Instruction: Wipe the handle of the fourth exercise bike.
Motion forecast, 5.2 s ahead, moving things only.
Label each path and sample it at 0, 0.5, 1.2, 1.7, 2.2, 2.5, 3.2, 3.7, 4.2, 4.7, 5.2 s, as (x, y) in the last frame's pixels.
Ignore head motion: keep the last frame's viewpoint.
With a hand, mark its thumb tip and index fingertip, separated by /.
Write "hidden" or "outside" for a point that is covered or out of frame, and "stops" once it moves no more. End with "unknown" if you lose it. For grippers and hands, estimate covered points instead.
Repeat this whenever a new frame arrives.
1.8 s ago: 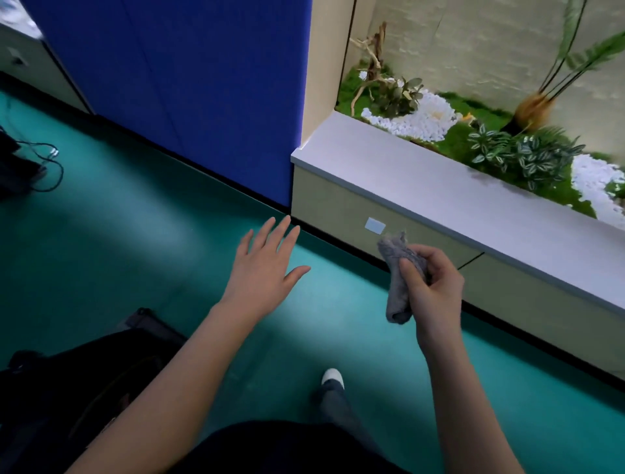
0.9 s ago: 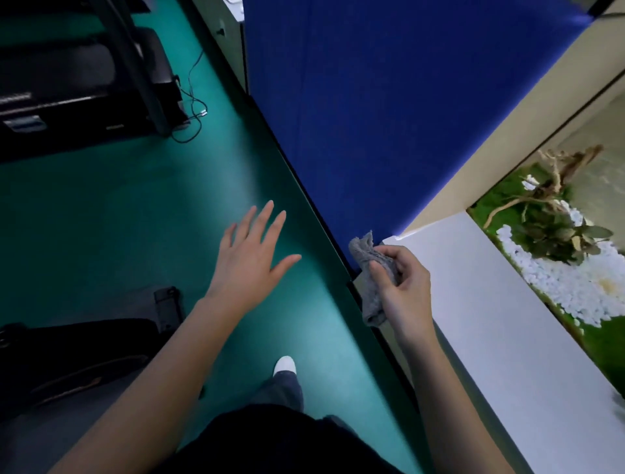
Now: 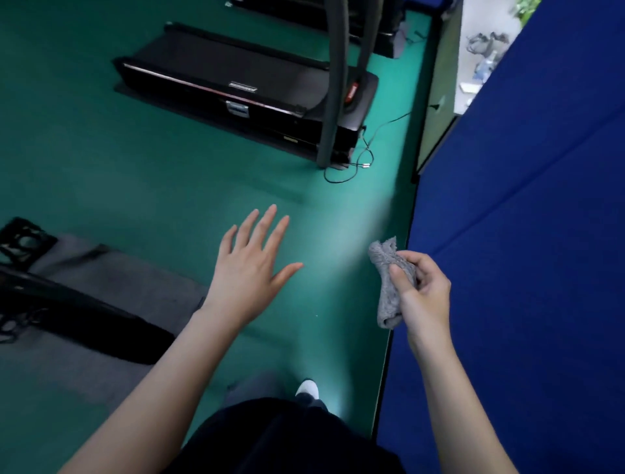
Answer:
gray cleaning cloth: (391, 281) (311, 152) (244, 53) (204, 41) (95, 24) (39, 30) outside outside outside outside outside
left hand: (297, 264)/(280, 219) (260, 152)/(238, 124) (204, 80)/(171, 66) (171, 75)/(133, 72) (78, 62)/(34, 66) (38, 71)/outside outside outside/(9, 133) outside/(33, 119) outside outside
right hand: (391, 266)/(392, 256) (307, 146)/(306, 132) (239, 51)/(234, 36) (198, 39)/(191, 28) (88, 24)/(75, 13) (29, 32)/(15, 20) outside outside outside outside outside

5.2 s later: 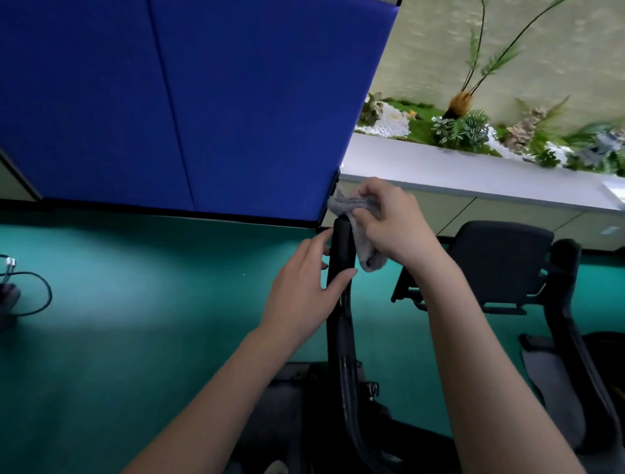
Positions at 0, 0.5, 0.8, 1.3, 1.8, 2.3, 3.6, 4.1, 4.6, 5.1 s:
gray cleaning cloth: (359, 225) (348, 239) (343, 271) (360, 232) (356, 266) (355, 254) (342, 246) (331, 270) (352, 309) (352, 348)
left hand: (355, 268)/(337, 228) (345, 309)/(332, 252) (344, 318)/(336, 262) (342, 323)/(332, 256) (337, 323)/(334, 260) (339, 320)/(333, 258) (342, 325)/(324, 269) (344, 338)/(320, 287) (345, 364)/(326, 315) (342, 382)/(331, 325)
right hand: (358, 208)/(351, 203) (353, 242)/(341, 230) (352, 279)/(334, 266) (366, 237)/(361, 218) (363, 264)/(362, 245) (365, 243)/(352, 226) (327, 230)/(331, 219) (314, 256)/(316, 256) (338, 293)/(331, 284) (344, 342)/(339, 329)

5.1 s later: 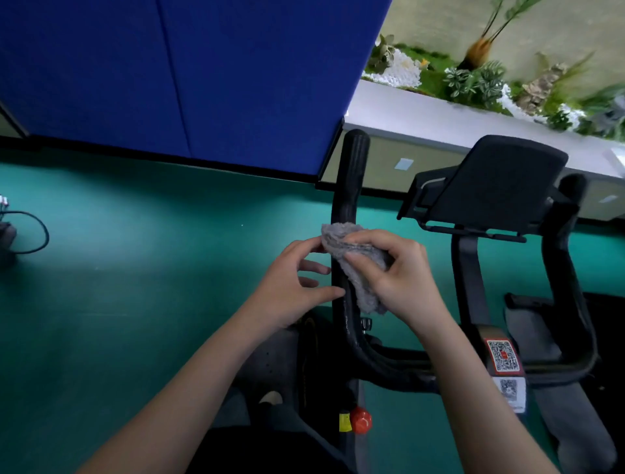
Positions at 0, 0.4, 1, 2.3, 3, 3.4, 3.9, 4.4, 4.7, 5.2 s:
gray cleaning cloth: (355, 259) (368, 239) (365, 244) (349, 211) (324, 239) (334, 240) (350, 269) (389, 282) (373, 294) (370, 286)
left hand: (344, 291)/(336, 238) (340, 283)/(337, 233) (338, 274)/(334, 229) (349, 276)/(331, 241) (357, 297)/(338, 275) (358, 313)/(339, 283) (350, 334)/(336, 287) (345, 320)/(332, 270) (350, 317)/(334, 260) (351, 315)/(334, 258)
right hand: (348, 253)/(344, 241) (367, 223)/(367, 215) (358, 227)/(353, 219) (347, 208)/(333, 189) (318, 241)/(316, 240) (330, 233)/(315, 226) (356, 276)/(343, 262) (389, 274)/(385, 261) (366, 280)/(361, 267) (363, 275)/(355, 264)

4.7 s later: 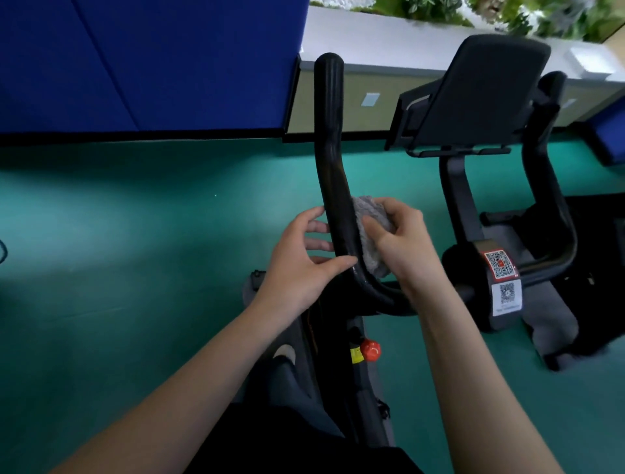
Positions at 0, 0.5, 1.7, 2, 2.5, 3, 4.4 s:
gray cleaning cloth: (373, 232) (368, 225) (337, 224) (352, 266) (341, 274) (385, 260) (362, 280)
left hand: (356, 258)/(328, 205) (357, 256)/(328, 203) (377, 281)/(349, 261) (374, 299)/(350, 279) (374, 310)/(356, 288) (345, 292)/(327, 238) (343, 269)/(359, 226)
right hand: (364, 219)/(356, 208) (359, 215)/(349, 206) (335, 225)/(313, 221) (350, 262)/(330, 267) (350, 271)/(325, 276) (387, 247)/(378, 238) (353, 294)/(368, 287)

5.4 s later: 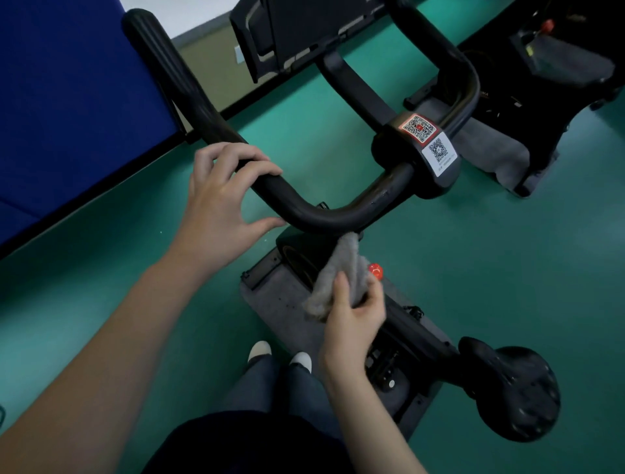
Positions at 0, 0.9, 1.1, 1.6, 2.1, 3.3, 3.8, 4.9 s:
gray cleaning cloth: (339, 276) (394, 238) (361, 196) (323, 196) (374, 174) (386, 214) (403, 216) (364, 223)
left hand: (288, 220)/(275, 172) (291, 220)/(276, 172) (294, 221)/(277, 171) (292, 219)/(273, 170) (333, 231)/(319, 188) (361, 233)/(363, 196) stops
right hand: (341, 273)/(348, 266) (394, 225)/(403, 215) (356, 187)/(358, 169) (318, 189)/(317, 190) (380, 170)/(369, 158) (391, 224)/(395, 209) (407, 205)/(415, 199) (359, 218)/(367, 199)

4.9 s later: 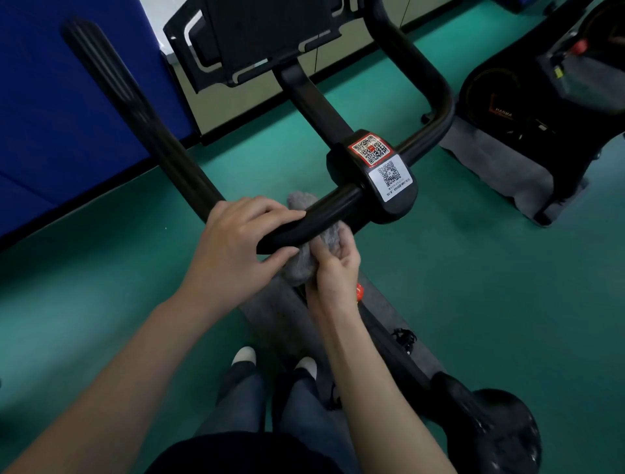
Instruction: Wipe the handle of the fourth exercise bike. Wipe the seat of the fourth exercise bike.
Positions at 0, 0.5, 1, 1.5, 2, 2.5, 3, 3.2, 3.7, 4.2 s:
gray cleaning cloth: (311, 242) (361, 269) (393, 338) outside outside outside outside outside outside (616, 435)
left hand: (295, 249)/(301, 213) (295, 250)/(301, 215) (332, 311)/(340, 273) (354, 400)/(377, 354) outside outside outside outside outside/(486, 443) outside
right hand: (308, 237)/(316, 218) (361, 260)/(370, 243) (393, 327)/(401, 317) outside outside outside outside outside outside (612, 435)/(602, 424)

